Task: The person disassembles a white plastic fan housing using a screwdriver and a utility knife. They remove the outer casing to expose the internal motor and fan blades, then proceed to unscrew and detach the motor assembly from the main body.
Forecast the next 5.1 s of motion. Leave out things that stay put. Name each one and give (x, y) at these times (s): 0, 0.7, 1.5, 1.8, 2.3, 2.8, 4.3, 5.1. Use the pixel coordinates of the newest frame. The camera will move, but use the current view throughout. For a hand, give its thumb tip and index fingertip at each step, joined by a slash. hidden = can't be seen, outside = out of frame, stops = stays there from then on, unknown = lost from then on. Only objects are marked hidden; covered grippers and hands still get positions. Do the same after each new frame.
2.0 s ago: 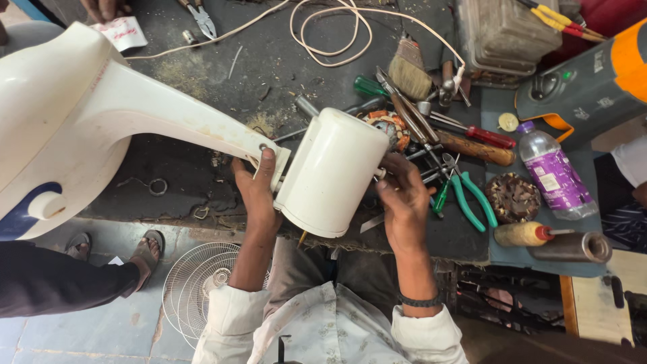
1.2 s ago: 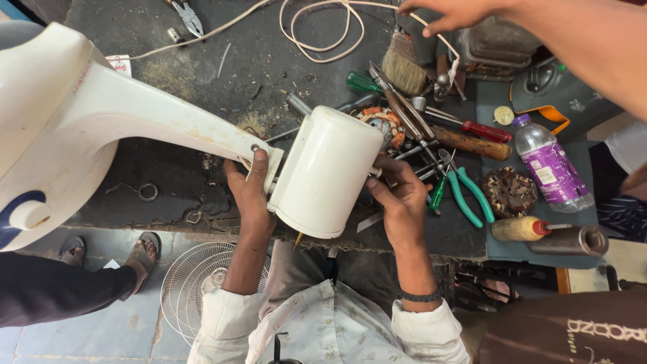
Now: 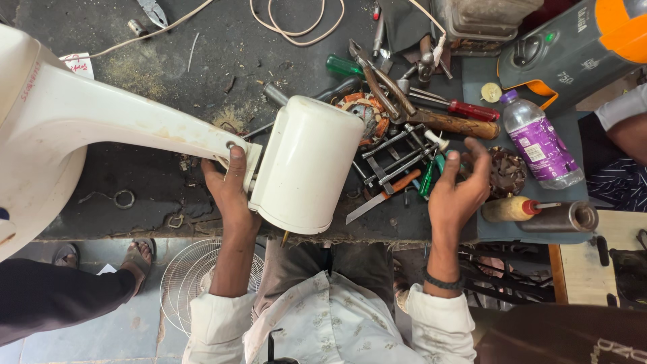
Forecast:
white plastic fan body with motor housing: (148, 122) (153, 123) (140, 120) (138, 121) (138, 123) (141, 123) (135, 126) (141, 124)
slim green-handled screwdriver: (430, 174) (449, 182) (262, 176) (234, 175) (245, 183) (269, 190) (247, 165) (266, 201)
right hand: (454, 152)/(465, 144) (449, 185)/(469, 174) (268, 152)/(273, 129) (232, 145)/(233, 129) (251, 160)/(253, 150) (283, 170)/(290, 167) (246, 156)/(248, 141) (264, 184)/(290, 177)

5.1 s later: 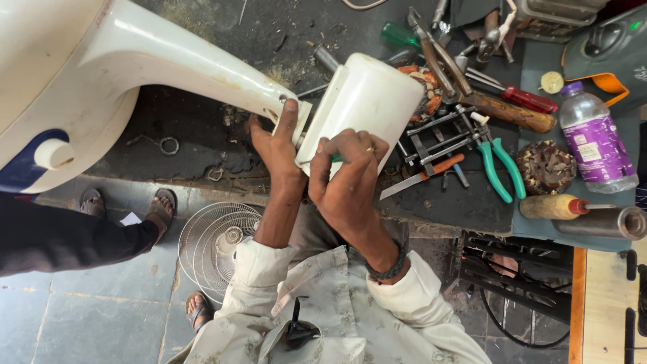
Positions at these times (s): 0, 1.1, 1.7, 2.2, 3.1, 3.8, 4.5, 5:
white plastic fan body with motor housing: (200, 66) (204, 66) (206, 66) (210, 69) (209, 73) (214, 78) stops
slim green-handled screwdriver: (335, 159) (415, 188) (431, 135) (443, 153) (402, 218) (388, 226) (386, 222) (393, 219)
left hand: (290, 103)/(272, 98) (297, 110)/(277, 95) (369, 194)/(295, 137) (356, 186)/(349, 156) (359, 191)/(353, 175) stops
right hand: (321, 144)/(357, 138) (431, 152)/(430, 133) (416, 134)/(446, 122) (444, 146)/(456, 128) (396, 211)/(402, 194) (382, 223)/(382, 209) (379, 218)/(379, 201) (383, 215)/(381, 198)

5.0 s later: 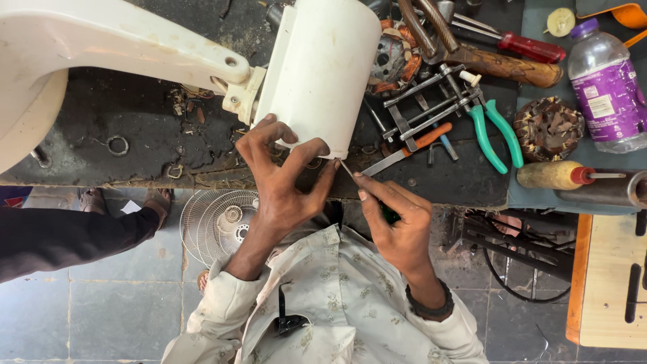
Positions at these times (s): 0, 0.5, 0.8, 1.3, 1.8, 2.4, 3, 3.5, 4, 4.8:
white plastic fan body with motor housing: (133, 44) (133, 41) (130, 47) (134, 42) (135, 45) (138, 41) (139, 41) (138, 43) (126, 41) (123, 58)
slim green-handled screwdriver: (374, 197) (353, 200) (349, 199) (350, 199) (357, 204) (367, 194) (377, 189) (383, 183) (398, 177) (312, 167)
left hand: (331, 165)/(322, 147) (333, 162)/(322, 145) (332, 164)/(321, 147) (332, 161)/(329, 143) (331, 163)/(338, 148) (331, 157)/(339, 143) (334, 155)/(341, 141) (334, 157)/(341, 141) (289, 145)/(259, 102) (296, 129)/(272, 101)
right hand: (364, 192)/(359, 174) (349, 194)/(352, 171) (345, 191)/(349, 168) (346, 192)/(351, 170) (351, 195)/(351, 171) (359, 189)/(353, 166) (364, 184)/(356, 159) (369, 181)/(360, 159) (379, 184)/(384, 155) (307, 168)/(297, 145)

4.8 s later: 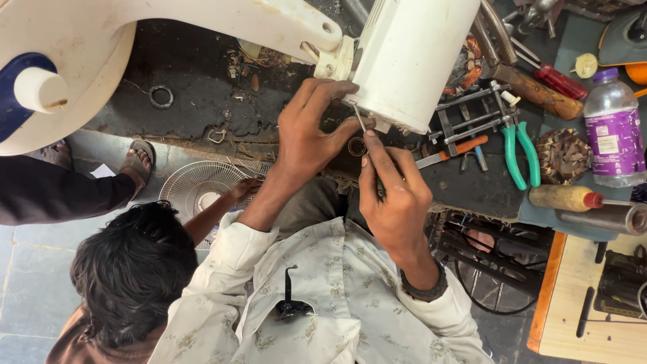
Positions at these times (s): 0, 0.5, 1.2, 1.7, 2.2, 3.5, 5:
white plastic fan body with motor housing: (217, 5) (228, 10) (226, 15) (225, 18) (224, 15) (218, 18) (213, 7)
slim green-handled screwdriver: (376, 157) (372, 163) (381, 156) (396, 134) (413, 112) (395, 72) (356, 73)
left hand: (360, 118)/(350, 85) (353, 116)/(347, 96) (354, 107)/(346, 85) (355, 107)/(345, 91) (355, 108)/(346, 92) (348, 110)/(335, 99) (344, 105)/(332, 97)
right hand: (368, 157)/(369, 133) (365, 160)/(365, 137) (373, 153)/(372, 133) (382, 143)/(376, 123) (397, 113)/(383, 99) (387, 67)/(383, 47) (369, 43)/(370, 44)

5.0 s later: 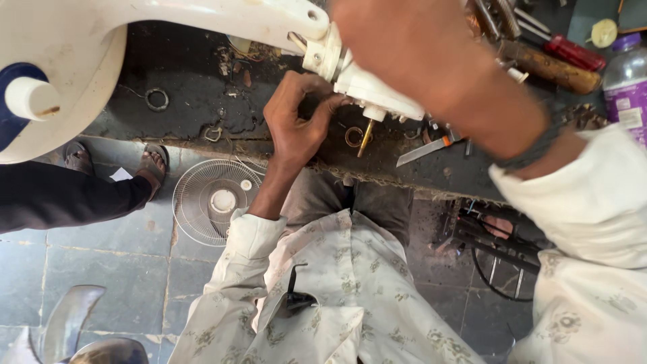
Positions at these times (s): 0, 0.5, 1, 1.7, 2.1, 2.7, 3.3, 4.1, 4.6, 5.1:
white plastic fan body with motor housing: (204, 5) (211, 13) (209, 23) (216, 15) (216, 4) outside outside (229, 1) outside (226, 2)
slim green-handled screwdriver: (349, 59) (352, 70) (356, 82) (426, 93) (472, 101) (471, 96) (440, 83) (470, 113) (471, 100) (462, 141)
left hand: (340, 93)/(327, 85) (339, 95)/(331, 82) (335, 98)/(327, 88) (349, 106)/(340, 82) (387, 114)/(391, 74) (390, 120)/(399, 89) (389, 121)/(402, 114) (387, 120)/(396, 116) (385, 122)/(397, 119) (381, 122)/(400, 117)

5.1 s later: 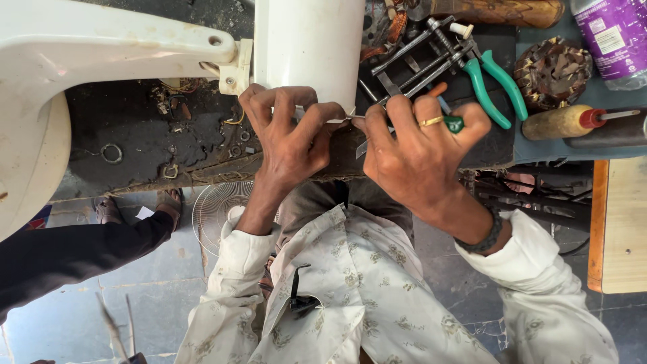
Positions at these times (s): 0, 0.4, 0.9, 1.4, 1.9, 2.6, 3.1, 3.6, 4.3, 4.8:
white plastic fan body with motor housing: (121, 53) (124, 52) (124, 43) (126, 44) (122, 42) (129, 43) (119, 46) (105, 26) (83, 27) (151, 1)
slim green-handled screwdriver: (409, 121) (407, 117) (420, 81) (410, 60) (412, 115) (411, 122) (417, 147) (414, 142) (388, 129) (407, 113)
left hand: (325, 120)/(337, 113) (336, 119)/(339, 107) (347, 129)/(341, 108) (345, 132)/(338, 115) (344, 130)/(342, 97) (341, 99)/(327, 58) (335, 154)/(298, 155) (289, 147)/(276, 170) (315, 73)/(261, 98) outside
right hand: (374, 115)/(383, 115) (380, 109)/(379, 107) (384, 102)/(393, 95) (377, 94)/(392, 84) (372, 108)/(396, 105) (377, 107)/(397, 109) (394, 132)/(408, 131) (385, 135)/(403, 116) (332, 144)/(368, 67) (390, 105)/(391, 72)

